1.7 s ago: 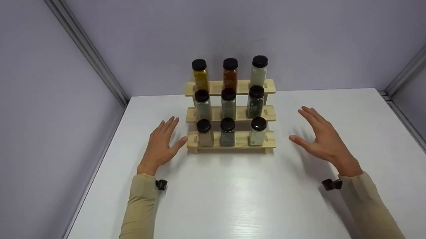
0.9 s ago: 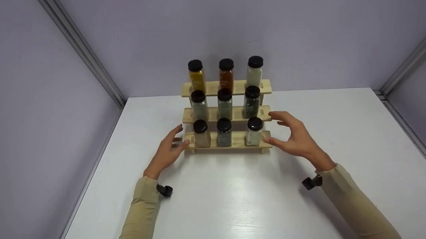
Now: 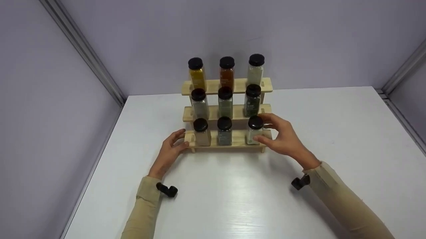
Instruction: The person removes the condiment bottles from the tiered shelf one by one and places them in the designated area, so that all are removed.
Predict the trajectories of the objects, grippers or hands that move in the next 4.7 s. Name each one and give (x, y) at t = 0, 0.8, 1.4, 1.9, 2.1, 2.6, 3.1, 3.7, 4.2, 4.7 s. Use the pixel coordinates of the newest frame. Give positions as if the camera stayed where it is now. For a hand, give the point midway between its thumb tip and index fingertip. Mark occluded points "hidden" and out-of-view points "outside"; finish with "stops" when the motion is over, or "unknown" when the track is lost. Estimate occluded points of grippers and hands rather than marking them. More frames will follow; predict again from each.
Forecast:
cream powder spice jar with black lid: (254, 131) (255, 130) (263, 118) (274, 107) (279, 102) (286, 99) (285, 102) (283, 109) (282, 111) (282, 112)
right hand: (255, 126) (254, 125) (263, 114) (274, 103) (280, 98) (287, 94) (286, 97) (284, 104) (283, 107) (283, 108)

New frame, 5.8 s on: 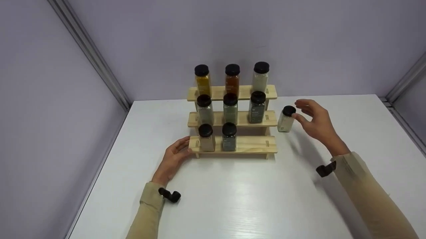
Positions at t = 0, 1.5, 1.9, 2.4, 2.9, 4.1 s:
gray-green spice jar with black lid: (229, 137) (229, 137) (229, 137) (229, 138) (230, 137) (257, 131)
right hand: (293, 109) (246, 126) (238, 131) (229, 134) (229, 133) (257, 127)

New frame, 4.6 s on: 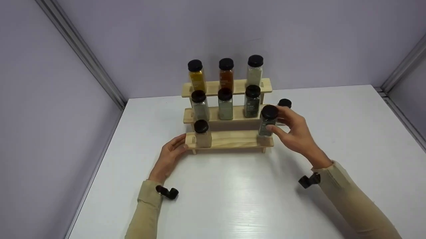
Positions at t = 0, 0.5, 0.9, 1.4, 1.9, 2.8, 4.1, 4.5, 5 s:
gray-green spice jar with black lid: (268, 121) (281, 117) (291, 114) (299, 109) (304, 103) (301, 106) (299, 112) stops
right hand: (268, 117) (281, 114) (291, 111) (300, 106) (305, 100) (303, 102) (302, 108) (305, 103) (299, 101)

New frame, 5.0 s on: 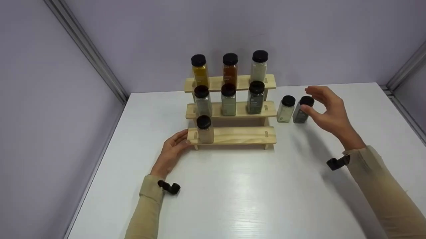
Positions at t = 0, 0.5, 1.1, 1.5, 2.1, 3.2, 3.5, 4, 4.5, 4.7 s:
tan powder spice jar with black lid: (205, 129) (205, 129) (205, 129) (205, 129) (205, 129) (206, 129) (205, 130) (215, 129) (233, 128) (239, 127)
right hand: (303, 98) (279, 104) (258, 112) (241, 118) (221, 122) (206, 125) (205, 126) (215, 125) (233, 123) (241, 122)

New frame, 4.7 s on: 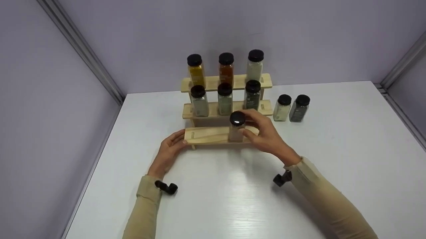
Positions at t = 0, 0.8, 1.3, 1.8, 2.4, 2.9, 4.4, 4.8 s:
tan powder spice jar with black lid: (236, 127) (263, 123) (285, 119) (299, 117) (316, 108) (320, 104) (316, 109) (316, 109)
right hand: (238, 122) (265, 118) (287, 114) (302, 112) (319, 102) (323, 98) (319, 103) (319, 103)

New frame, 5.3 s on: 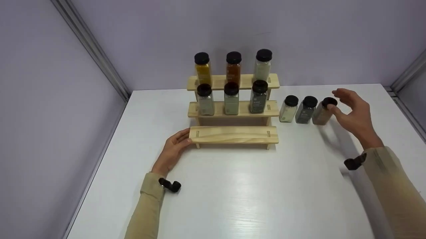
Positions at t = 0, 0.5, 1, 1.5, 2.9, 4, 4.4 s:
dark green herb jar with black lid: (258, 97) (258, 97) (258, 97) (258, 97) (263, 97) (280, 97) (284, 98)
right hand: (330, 98) (312, 90) (287, 89) (270, 91) (266, 90) (283, 92) (287, 92)

